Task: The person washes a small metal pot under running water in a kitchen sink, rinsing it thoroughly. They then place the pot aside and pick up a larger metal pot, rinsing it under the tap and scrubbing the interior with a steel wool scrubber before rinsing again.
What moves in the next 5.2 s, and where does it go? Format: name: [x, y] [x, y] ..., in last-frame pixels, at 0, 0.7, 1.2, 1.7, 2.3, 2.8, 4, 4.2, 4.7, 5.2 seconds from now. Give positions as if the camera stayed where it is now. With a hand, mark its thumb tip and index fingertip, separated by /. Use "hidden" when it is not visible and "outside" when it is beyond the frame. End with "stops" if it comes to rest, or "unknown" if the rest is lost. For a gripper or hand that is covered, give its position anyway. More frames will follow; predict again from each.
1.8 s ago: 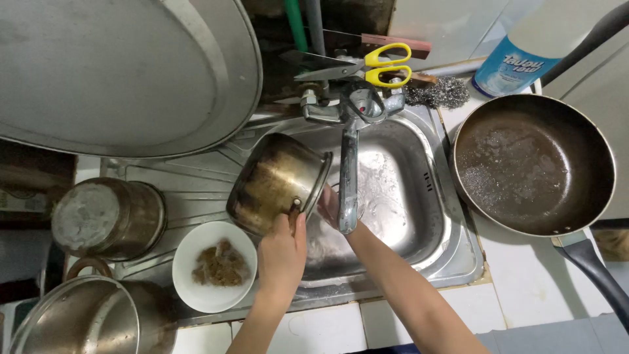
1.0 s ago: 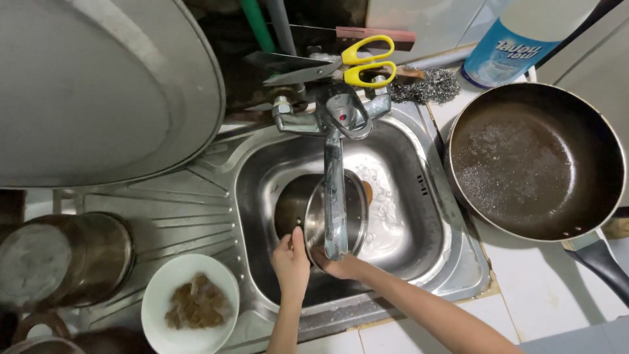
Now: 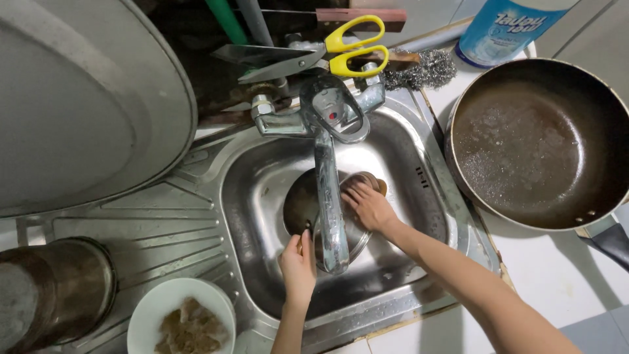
small steel pot with two brown handles: [328, 214] [331, 214] [331, 214] [334, 211] [333, 206] [340, 206] [349, 202] [348, 206] stops
left hand: [307, 233]/[309, 245] [303, 232]/[308, 250] [308, 235]/[313, 250] [309, 243]/[317, 252] [293, 159]/[292, 156] [324, 153]/[316, 155] [325, 166]/[322, 160] [326, 171]/[323, 171] [323, 178]/[320, 184] [322, 203]/[321, 203]
right hand: [353, 218]/[340, 198] [345, 239]/[344, 215] [351, 242]/[339, 220] [314, 261]/[306, 241] [328, 254]/[319, 238] [349, 260]/[339, 252] [349, 250]/[344, 233] [350, 240]/[347, 228] [324, 262]/[317, 234] [338, 259]/[337, 227]

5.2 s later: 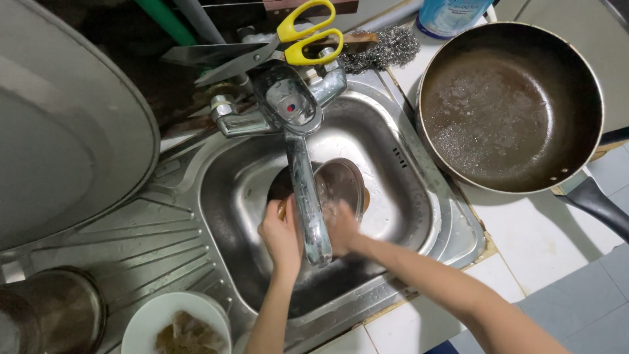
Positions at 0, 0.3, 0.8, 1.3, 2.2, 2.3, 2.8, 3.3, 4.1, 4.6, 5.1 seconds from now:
left hand: [292, 203]/[292, 203] [293, 215]/[293, 208] [291, 208]/[292, 211] [303, 215]/[305, 209] [304, 217]/[303, 209] [307, 216]/[304, 208] [313, 248]/[317, 244] [288, 138]/[289, 127] [296, 153]/[296, 153] [306, 177]/[302, 181] [307, 182]/[306, 185]
right hand: [323, 255]/[319, 222] [324, 245]/[318, 220] [308, 265]/[302, 254] [331, 255]/[336, 237] [346, 217]/[342, 190] [333, 233]/[336, 206] [305, 229]/[309, 202] [301, 232]/[302, 222] [323, 256]/[318, 246] [335, 232]/[327, 204] [345, 226]/[328, 209]

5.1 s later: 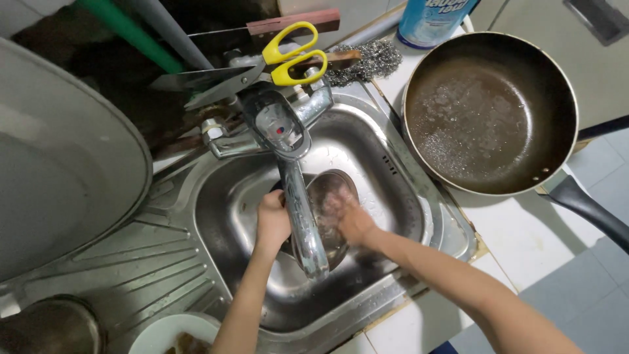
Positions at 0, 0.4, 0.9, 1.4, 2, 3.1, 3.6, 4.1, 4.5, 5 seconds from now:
small steel pot with two brown handles: [316, 214] [318, 214] [312, 216] [308, 209] [306, 206] [308, 206] [307, 206] [309, 211] stops
left hand: [297, 197]/[296, 200] [294, 198]/[302, 199] [292, 211]/[295, 211] [295, 231]/[294, 238] [296, 237]/[295, 238] [289, 233]/[295, 245] [302, 237]/[297, 241] [317, 244]/[302, 236] [302, 236]/[298, 239] [319, 241]/[306, 235]
right hand: [338, 237]/[321, 220] [310, 267]/[312, 246] [332, 215]/[323, 198] [291, 224]/[286, 231] [294, 190]/[297, 199] [298, 228]/[298, 224] [297, 194]/[300, 198] [326, 213]/[322, 203] [308, 233]/[317, 226] [336, 228]/[332, 210]

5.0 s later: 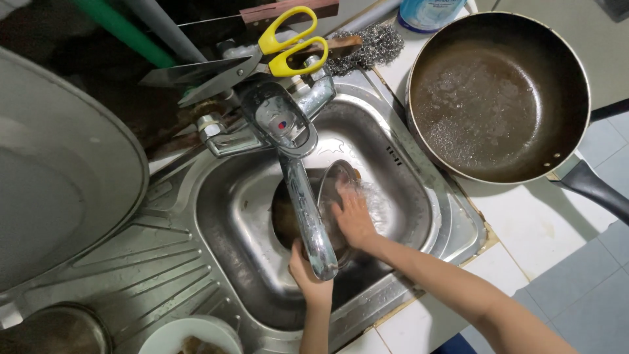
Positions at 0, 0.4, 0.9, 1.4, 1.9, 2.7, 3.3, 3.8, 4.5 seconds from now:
small steel pot with two brown handles: [316, 209] [319, 208] [318, 204] [317, 204] [307, 203] [308, 205] [300, 217] [264, 240] [218, 272]
chrome faucet with swivel spout and lever: [291, 161] [291, 161] [291, 161] [291, 161] [291, 161] [291, 161] [273, 162] [260, 162] [272, 149]
left hand: [326, 245]/[312, 239] [311, 237]/[311, 243] [329, 243]/[312, 238] [314, 236]/[310, 244] [286, 229]/[297, 240] [292, 238]/[293, 246] [287, 235]/[286, 240] [259, 260]/[252, 269] [207, 298]/[202, 297]
right hand: [342, 229]/[336, 210] [320, 265]/[313, 239] [323, 251]/[331, 214] [313, 227]/[313, 222] [290, 206]/[290, 208] [283, 240]/[278, 220] [309, 109]/[297, 152] [257, 283]/[297, 189] [309, 316]/[291, 292]

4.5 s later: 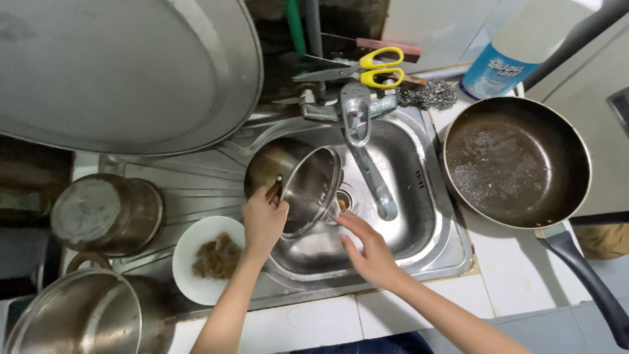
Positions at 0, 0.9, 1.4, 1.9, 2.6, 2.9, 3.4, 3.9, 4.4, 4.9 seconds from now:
small steel pot with two brown handles: [294, 187] [240, 143] [196, 147] [192, 154] [194, 160] [198, 158] [147, 156] [165, 151] [216, 159] [251, 159]
left hand: [281, 200]/[277, 200] [220, 192]/[205, 182] [138, 202]/[131, 189] [140, 214]/[137, 208] [121, 234]/[106, 224] [113, 238]/[96, 220] [72, 193]/[67, 195] [111, 218]/[99, 217] [126, 212]/[119, 221] [164, 272]/[128, 258]
right hand: [344, 238]/[338, 217] [322, 163]/[314, 162] [292, 113]/[270, 119] [296, 114]/[264, 160] [259, 137]/[246, 142] [272, 139]/[262, 142] [245, 115]/[241, 134] [273, 126]/[272, 150] [268, 147]/[257, 153] [250, 140]/[241, 145]

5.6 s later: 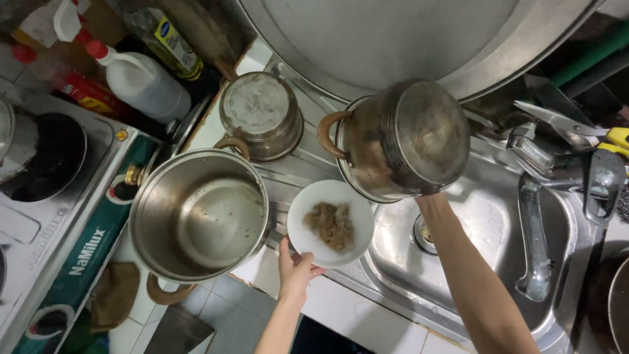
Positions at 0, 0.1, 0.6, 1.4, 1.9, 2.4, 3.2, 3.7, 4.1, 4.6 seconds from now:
small steel pot with two brown handles: [401, 141] [399, 136] [370, 137] [353, 140] [350, 143] [349, 148] [348, 151] [358, 150] stops
large steel pot with two brown handles: [200, 215] [200, 215] [200, 215] [200, 215] [200, 215] [200, 215] [198, 216] [199, 218] [213, 203] [444, 224]
white bowl with food scraps: [330, 223] [328, 228] [319, 231] stops
left hand: [311, 256]/[291, 238] [309, 259]/[289, 241] [300, 262]/[284, 242] [300, 258]/[283, 240] [297, 256]/[281, 236] [280, 273]/[278, 262] [177, 286]/[185, 277] [176, 288]/[170, 263] [172, 293]/[161, 276] [367, 287]/[362, 255]
right hand: [430, 161]/[415, 154] [423, 155]/[409, 147] [414, 146]/[404, 138] [418, 146]/[404, 140] [415, 146]/[402, 141] [413, 153]/[401, 153] [405, 153]/[391, 166] [409, 172]/[403, 171] [425, 181]/[418, 178] [564, 322]/outside

